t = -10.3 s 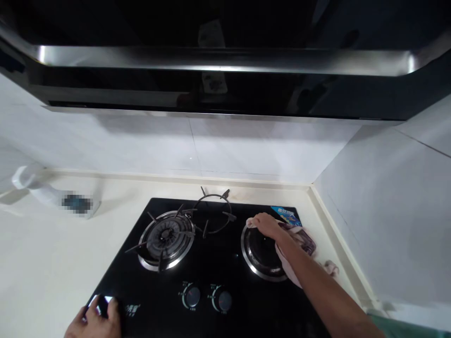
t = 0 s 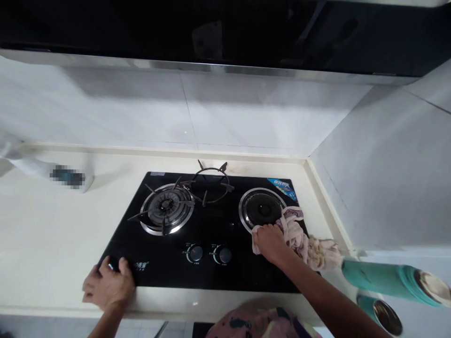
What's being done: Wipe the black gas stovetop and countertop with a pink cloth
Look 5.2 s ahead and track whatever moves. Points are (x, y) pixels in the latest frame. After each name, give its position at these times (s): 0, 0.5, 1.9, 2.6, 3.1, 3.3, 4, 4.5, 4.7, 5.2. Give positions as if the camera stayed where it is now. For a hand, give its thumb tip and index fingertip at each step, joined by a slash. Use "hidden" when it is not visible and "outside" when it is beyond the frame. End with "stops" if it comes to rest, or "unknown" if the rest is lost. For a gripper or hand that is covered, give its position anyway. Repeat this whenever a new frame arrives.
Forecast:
pink cloth: (297, 239) (293, 238) (261, 232) (252, 194) (252, 195) (254, 194) (276, 203) (260, 200) (254, 200) (236, 221)
right hand: (256, 232)/(259, 237) (242, 224)/(242, 226) (278, 197)/(279, 200) (282, 229)/(279, 233) (283, 235)/(286, 228) (299, 218)/(294, 219) (332, 199)/(322, 200) (290, 212)/(290, 216) (275, 197)/(278, 203) (234, 213)/(237, 197)

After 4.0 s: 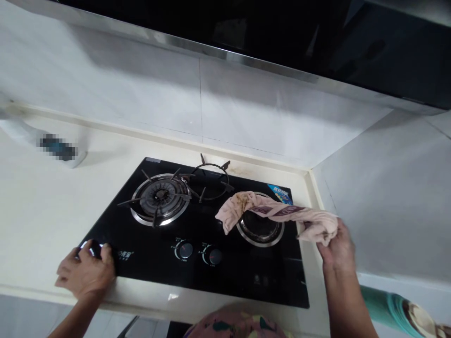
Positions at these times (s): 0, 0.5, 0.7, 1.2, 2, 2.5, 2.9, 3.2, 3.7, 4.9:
pink cloth: (273, 210) (257, 205) (250, 203) (230, 223) (274, 251) (255, 261) (239, 274) (291, 263) (234, 269) (236, 239)
left hand: (105, 242)/(90, 242) (105, 241)/(90, 242) (105, 242)/(89, 243) (105, 242)/(90, 243) (106, 241)/(91, 241) (107, 242)/(92, 241) (106, 243)/(97, 239) (106, 245)/(100, 239) (106, 244)/(104, 238) (105, 248)/(105, 242)
right hand: (331, 215)/(320, 215) (286, 221)/(285, 226) (272, 204)/(274, 210) (229, 214)/(234, 198) (291, 245)/(298, 233) (253, 265)/(264, 247) (243, 285)/(252, 262) (295, 265)/(302, 251) (237, 274)/(246, 257) (233, 252)/(236, 233)

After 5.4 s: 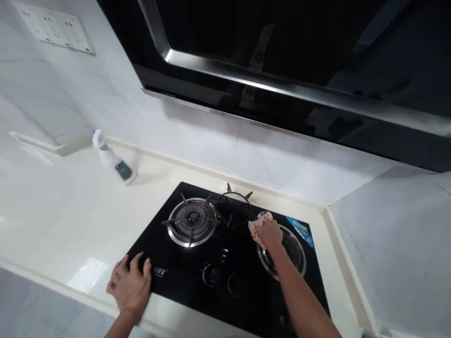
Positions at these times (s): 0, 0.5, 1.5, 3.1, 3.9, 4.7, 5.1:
pink cloth: (259, 227) (293, 218) (306, 284) (299, 230) (301, 228) stops
right hand: (258, 226)/(264, 219) (293, 216)/(300, 212) (315, 288)/(314, 274) (300, 227)/(305, 222) (305, 209)/(305, 214) (265, 217)/(262, 217) (271, 219)/(267, 216)

